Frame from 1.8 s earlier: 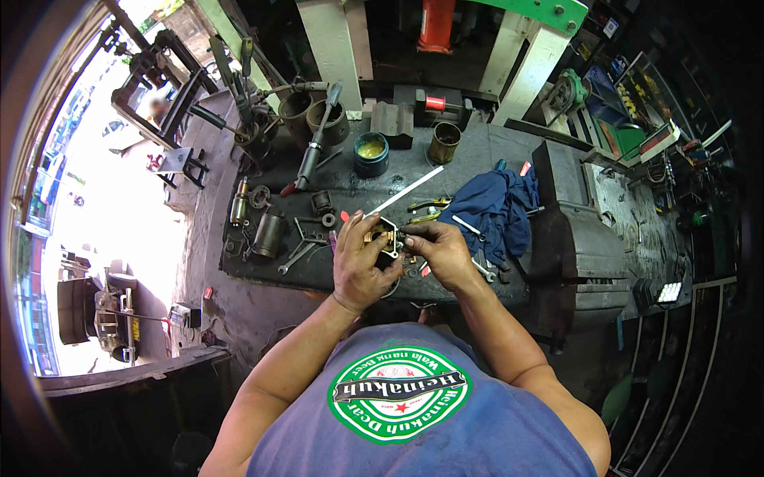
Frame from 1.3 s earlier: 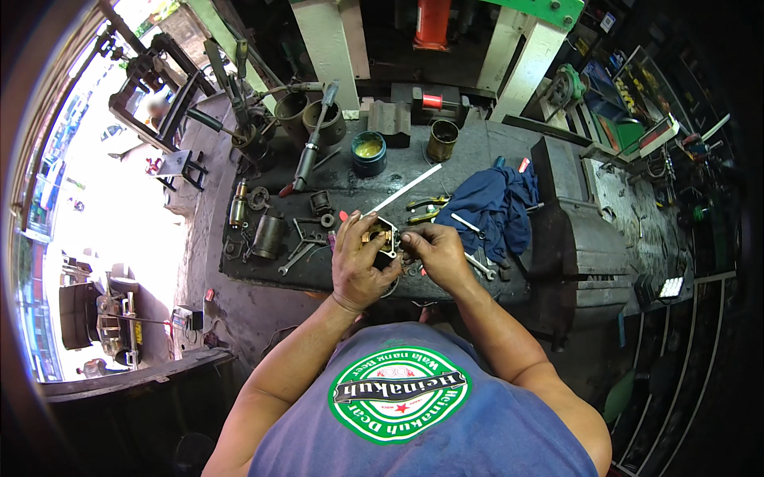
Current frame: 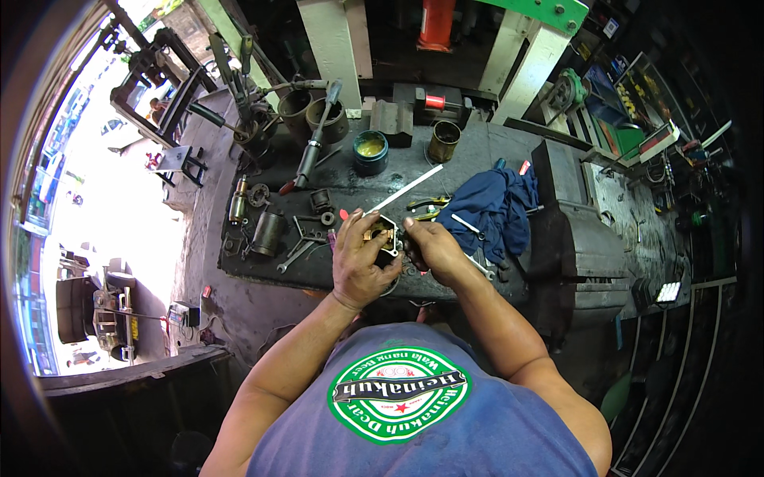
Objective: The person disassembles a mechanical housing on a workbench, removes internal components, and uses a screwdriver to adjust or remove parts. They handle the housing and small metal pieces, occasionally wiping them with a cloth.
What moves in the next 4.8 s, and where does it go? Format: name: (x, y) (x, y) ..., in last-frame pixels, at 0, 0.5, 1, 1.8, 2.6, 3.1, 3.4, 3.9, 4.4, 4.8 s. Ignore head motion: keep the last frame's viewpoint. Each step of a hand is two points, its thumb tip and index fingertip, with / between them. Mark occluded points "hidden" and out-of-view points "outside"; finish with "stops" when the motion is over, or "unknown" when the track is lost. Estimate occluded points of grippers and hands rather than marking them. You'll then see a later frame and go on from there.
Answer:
right hand: (404, 222)/(405, 246) (408, 241)/(406, 227) (405, 242)/(404, 230) (405, 223)/(405, 244) (413, 237)/(408, 237) (411, 236)/(408, 236) (403, 237)/(409, 240) (398, 238)/(402, 234) (403, 224)/(407, 234) (402, 227)/(408, 241)

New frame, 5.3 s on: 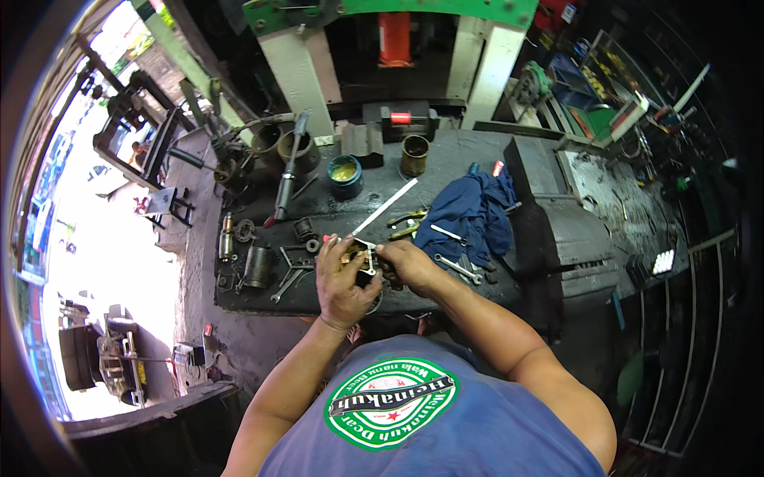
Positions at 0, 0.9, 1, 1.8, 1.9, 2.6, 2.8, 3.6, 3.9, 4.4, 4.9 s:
small silver wrench: (448, 234) (448, 234) (455, 237) (404, 264) (405, 268) (383, 266) (384, 273) stops
left hand: (374, 273)/(363, 254) (370, 274)/(355, 261) (368, 274)/(358, 262) (370, 275)/(362, 261) (372, 275)/(364, 260) (379, 276)/(366, 261) (383, 277)/(365, 260) (385, 275)/(368, 261) stops
right hand: (375, 249)/(380, 265) (446, 239)/(451, 237) (447, 235)/(451, 233) (412, 277)/(402, 259) (408, 280)/(404, 262) (393, 270)/(398, 261) (387, 278)/(393, 277) (399, 274)/(406, 272) (402, 270)/(408, 265) (400, 274)/(403, 277) (393, 269)/(392, 276)

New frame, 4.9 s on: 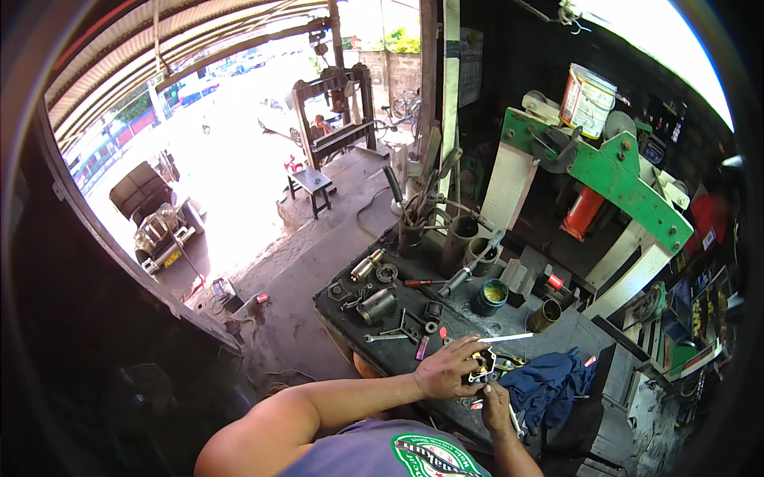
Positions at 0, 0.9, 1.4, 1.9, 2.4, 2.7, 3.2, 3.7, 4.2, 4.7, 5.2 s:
small silver wrench: (488, 383) (492, 386) (491, 387) (490, 382) (495, 380) (479, 387) (483, 385) (486, 384) (478, 390) (482, 389) (474, 391)
right hand: (483, 387)/(475, 390) (493, 391)/(499, 389) (487, 393)/(491, 389) (484, 389)/(483, 390) (490, 391)/(496, 384) (472, 393)/(473, 395) (481, 393)/(487, 388) (490, 395)/(494, 390) (471, 396)/(475, 395) (485, 400)/(491, 395) (474, 393)/(465, 397)

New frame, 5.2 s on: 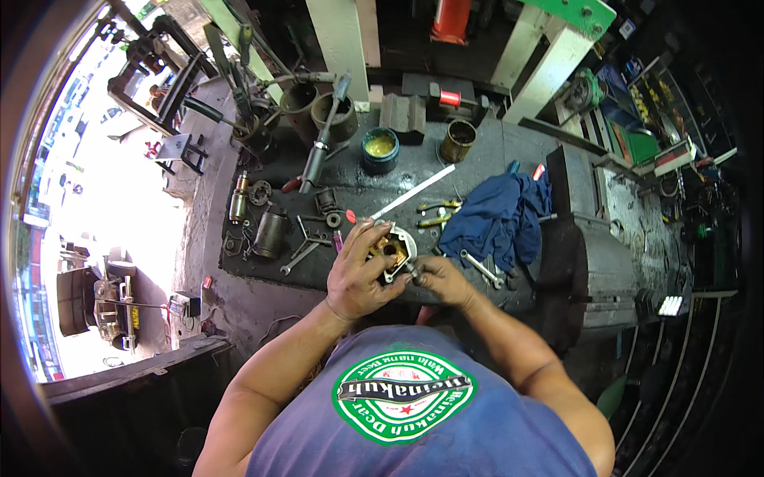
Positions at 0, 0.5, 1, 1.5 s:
right hand: (414, 281)/(411, 284) (431, 273)/(439, 263) (412, 280)/(421, 277) (430, 273)/(438, 265)

